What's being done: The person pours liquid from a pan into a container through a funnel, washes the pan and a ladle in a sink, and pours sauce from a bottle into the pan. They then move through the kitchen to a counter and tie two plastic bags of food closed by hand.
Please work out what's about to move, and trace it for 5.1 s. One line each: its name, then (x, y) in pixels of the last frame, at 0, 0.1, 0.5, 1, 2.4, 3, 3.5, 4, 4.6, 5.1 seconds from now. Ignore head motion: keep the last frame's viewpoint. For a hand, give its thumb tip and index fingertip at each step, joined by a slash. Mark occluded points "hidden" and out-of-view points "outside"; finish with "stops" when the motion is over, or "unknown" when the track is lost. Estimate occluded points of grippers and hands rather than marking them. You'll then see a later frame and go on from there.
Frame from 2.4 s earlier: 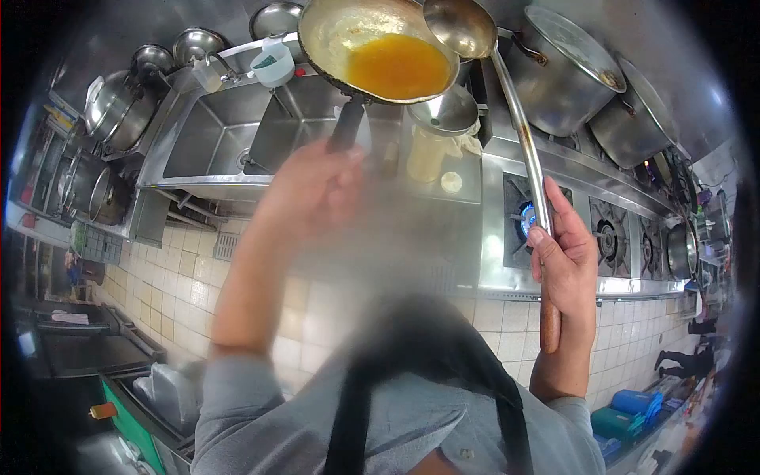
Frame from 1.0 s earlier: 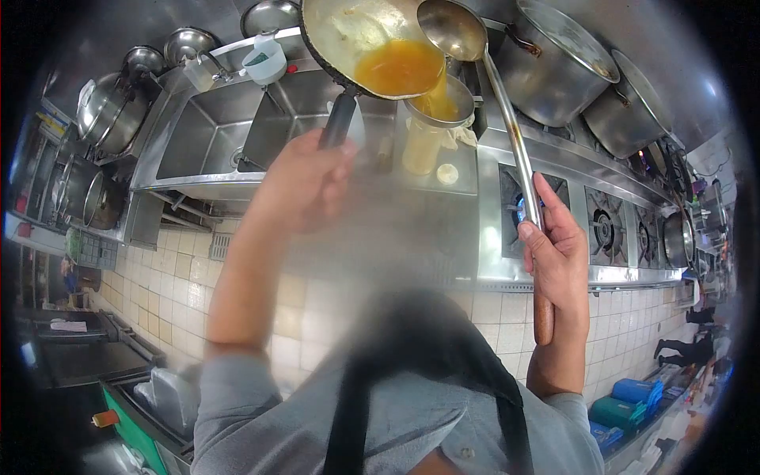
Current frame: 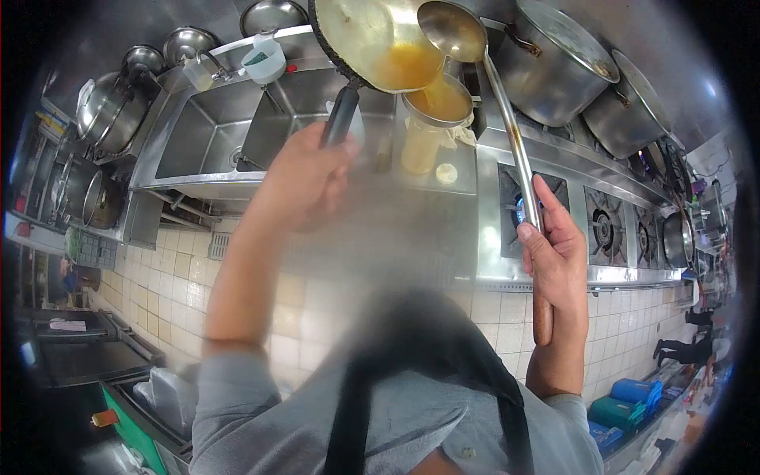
metal frying pan with black handle: (378, 38) (379, 38) (385, 35) (405, 47) (424, 42) (434, 46) (262, 99) (275, 103) (330, 108) (323, 124)
long steel ladle with wooden grip: (452, 31) (453, 31) (451, 27) (524, 49) (462, 25) (559, 194) (326, 60) (319, 85) (364, 82) (359, 85)
left hand: (357, 140)/(351, 143) (357, 142)/(353, 142) (357, 148)/(353, 143) (354, 151)/(349, 139) (347, 165)/(344, 148) (382, 171)/(374, 160) (283, 187)/(285, 188) (293, 163)/(285, 168) (301, 154)/(296, 157) (320, 150)/(319, 150)
right hand: (524, 226)/(536, 181) (523, 225)/(536, 180) (522, 223)/(536, 178) (544, 185)/(562, 133) (559, 215)/(563, 172) (555, 252)/(565, 212) (441, 218)/(433, 174) (369, 174)/(374, 154) (362, 156)/(381, 149) (333, 148)/(354, 147)

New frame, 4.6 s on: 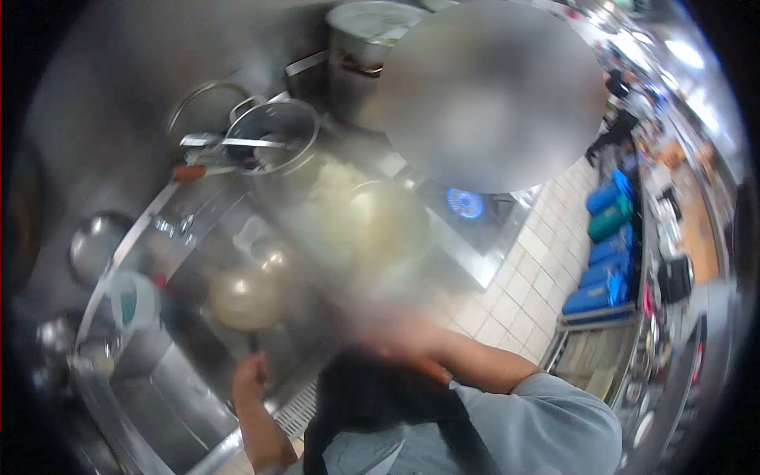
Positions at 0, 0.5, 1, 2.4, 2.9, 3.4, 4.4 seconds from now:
metal frying pan with black handle: (247, 297) (240, 303) (215, 301) stops
long steel ladle with wooden grip: (272, 258) (262, 260) (266, 264) (229, 257) (207, 242) (222, 252) (214, 260)
left hand: (260, 349)/(260, 357) (251, 318)/(249, 318) (192, 202)/(209, 212) (236, 267)/(242, 267) (246, 253)/(252, 253) (221, 250)/(219, 235) (218, 240)/(221, 242)
right hand: (366, 333)/(356, 301) (330, 349)/(330, 322) (334, 359)/(335, 329) (269, 327)/(275, 308) (257, 327)/(266, 299) (290, 349)/(284, 315) (289, 344)/(284, 312)

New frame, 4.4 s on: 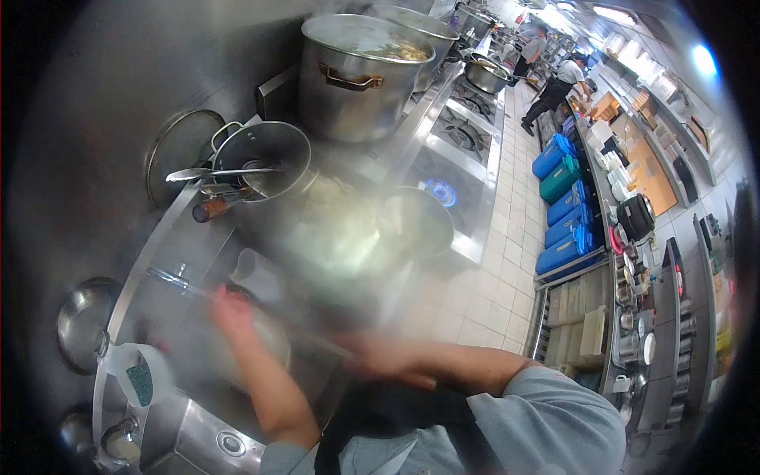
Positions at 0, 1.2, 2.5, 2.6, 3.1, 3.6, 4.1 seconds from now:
metal frying pan with black handle: (254, 350) (254, 350) (253, 333) (246, 339) (254, 344) (247, 352) (256, 356)
long steel ladle with wooden grip: (237, 303) (258, 273) (284, 267) (397, 347) (332, 257) (393, 273) (428, 289)
left hand: (218, 282)/(222, 283) (221, 305)/(222, 303) (291, 376)/(295, 394) (288, 380)/(291, 397) (283, 391)/(289, 402) (290, 392)/(296, 400) (303, 392)/(307, 401)
right hand: (346, 362)/(326, 335) (372, 350)/(358, 312) (414, 349)/(396, 313) (419, 355)/(400, 318) (445, 352)/(430, 311) (481, 351)/(463, 317) (499, 361)/(498, 329)

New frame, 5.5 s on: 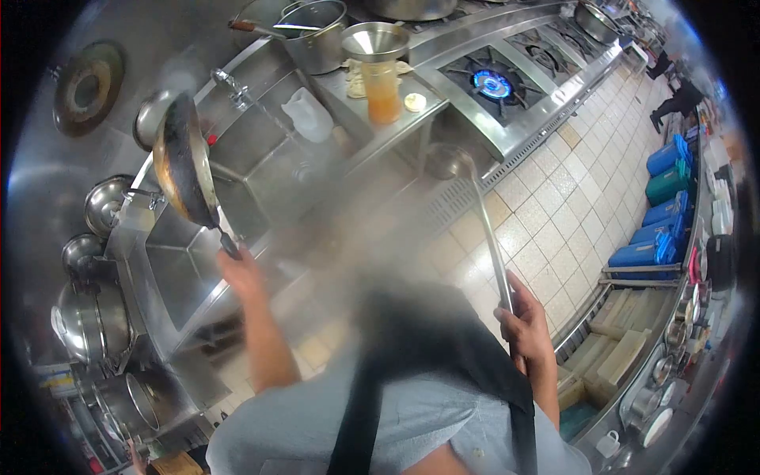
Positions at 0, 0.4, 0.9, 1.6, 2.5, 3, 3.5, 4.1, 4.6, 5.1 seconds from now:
metal frying pan with black handle: (185, 160) (383, 194) (498, 88) (501, 69) stops
long steel ladle with wooden grip: (448, 162) (580, 228) (595, 230) (583, 96) (515, 43) stops
steel funnel: (375, 43) (375, 43) (375, 43) (375, 43) (374, 42) (269, 64) hidden hidden hidden hidden
translucent squeeze bottle, partly filled: (381, 91) (381, 91) (381, 91) (381, 91) (381, 91) (381, 91) (381, 91) (366, 92) (373, 94) (480, 71)
small white bottle cap: (414, 102) (414, 102) (414, 102) (414, 102) (414, 102) (414, 102) hidden hidden hidden (559, 356)
left hand: (240, 243)/(228, 246) (352, 279)/(339, 273) (498, 156)/(493, 156) (521, 115)/(516, 119) (382, 74)/(353, 58) (274, 87)/(260, 84) (289, 146)/(287, 146) (366, 99)/(352, 77) (384, 93)/(366, 70) (492, 65)/(469, 39)
right hand: (499, 311)/(507, 273) (552, 329)/(566, 308) (559, 333)/(572, 316) (587, 210)/(591, 199) (551, 106)/(551, 101) (572, 111)/(577, 109) (472, 95)/(473, 88) (414, 102)/(417, 97) (492, 211)/(505, 204) (555, 353)/(560, 359)

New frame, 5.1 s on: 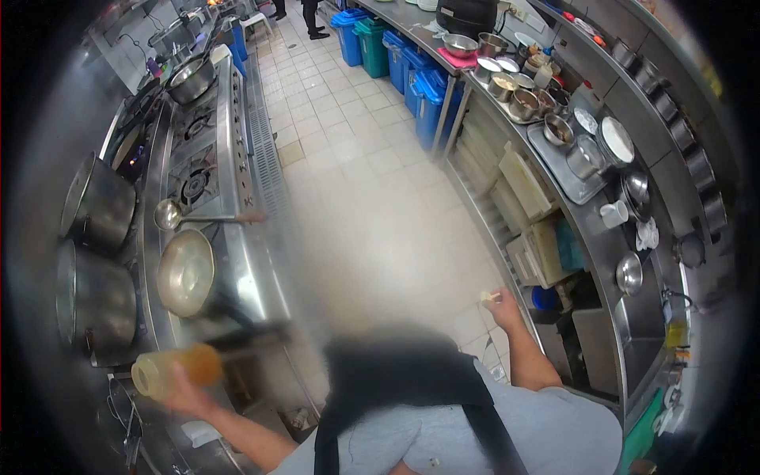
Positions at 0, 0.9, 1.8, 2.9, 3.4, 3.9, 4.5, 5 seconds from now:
translucent squeeze bottle, partly filled: (177, 369) (352, 72) (435, 18) (460, 25) (460, 25) (460, 25) (460, 25) hidden
small white bottle cap: (489, 297) hidden hidden (469, 13) (479, 24) (478, 19) hidden hidden
left hand: (171, 362)/(150, 369) (366, 71)/(347, 59) (442, 20)/(433, 12) (444, 27)/(440, 15) (425, 31)/(429, 21) (465, 35)/(478, 33) (479, 137)/(490, 144) (537, 236)/(544, 245)
right hand: (484, 300)/(494, 290) (489, 272)/(493, 275) (474, 150)/(479, 157) (472, 23)/(479, 20) (470, 36)/(477, 32) (463, 103)/(460, 111) (369, 234)/(365, 236) (406, 280)/(403, 276)

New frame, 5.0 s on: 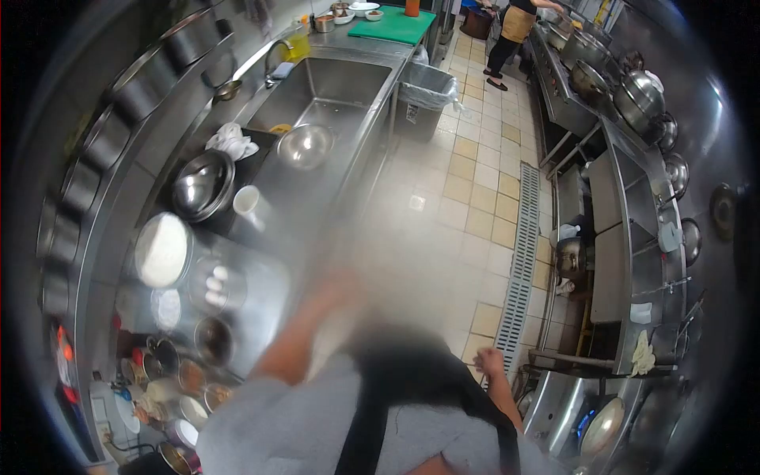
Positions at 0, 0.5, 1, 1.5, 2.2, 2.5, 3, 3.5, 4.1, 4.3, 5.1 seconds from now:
capped squeeze bottle full of orange sauce: (412, 6) (412, 6) (412, 6) (412, 6) (412, 6) (412, 6) (412, 6) (412, 6) (525, 29) (542, 57) (603, 185)
left hand: (362, 288)/(358, 273) (367, 241)/(361, 238) (397, 196)/(389, 202) (421, 98)/(413, 100) (430, 55)/(425, 56) (428, 35)/(423, 36) outside outside (520, 13)/(526, 15) (546, 28)/(558, 31) (631, 151)/(639, 163)
right hand: (478, 349)/(476, 353) (501, 328)/(500, 333) (533, 167)/(532, 171) (535, 222)/(533, 221) (511, 117)/(511, 119) (515, 119)/(514, 123) (516, 116)/(516, 119) (542, 118)/(541, 121) (538, 63)/(534, 71) (561, 70)/(552, 67) (610, 172)/(608, 190)

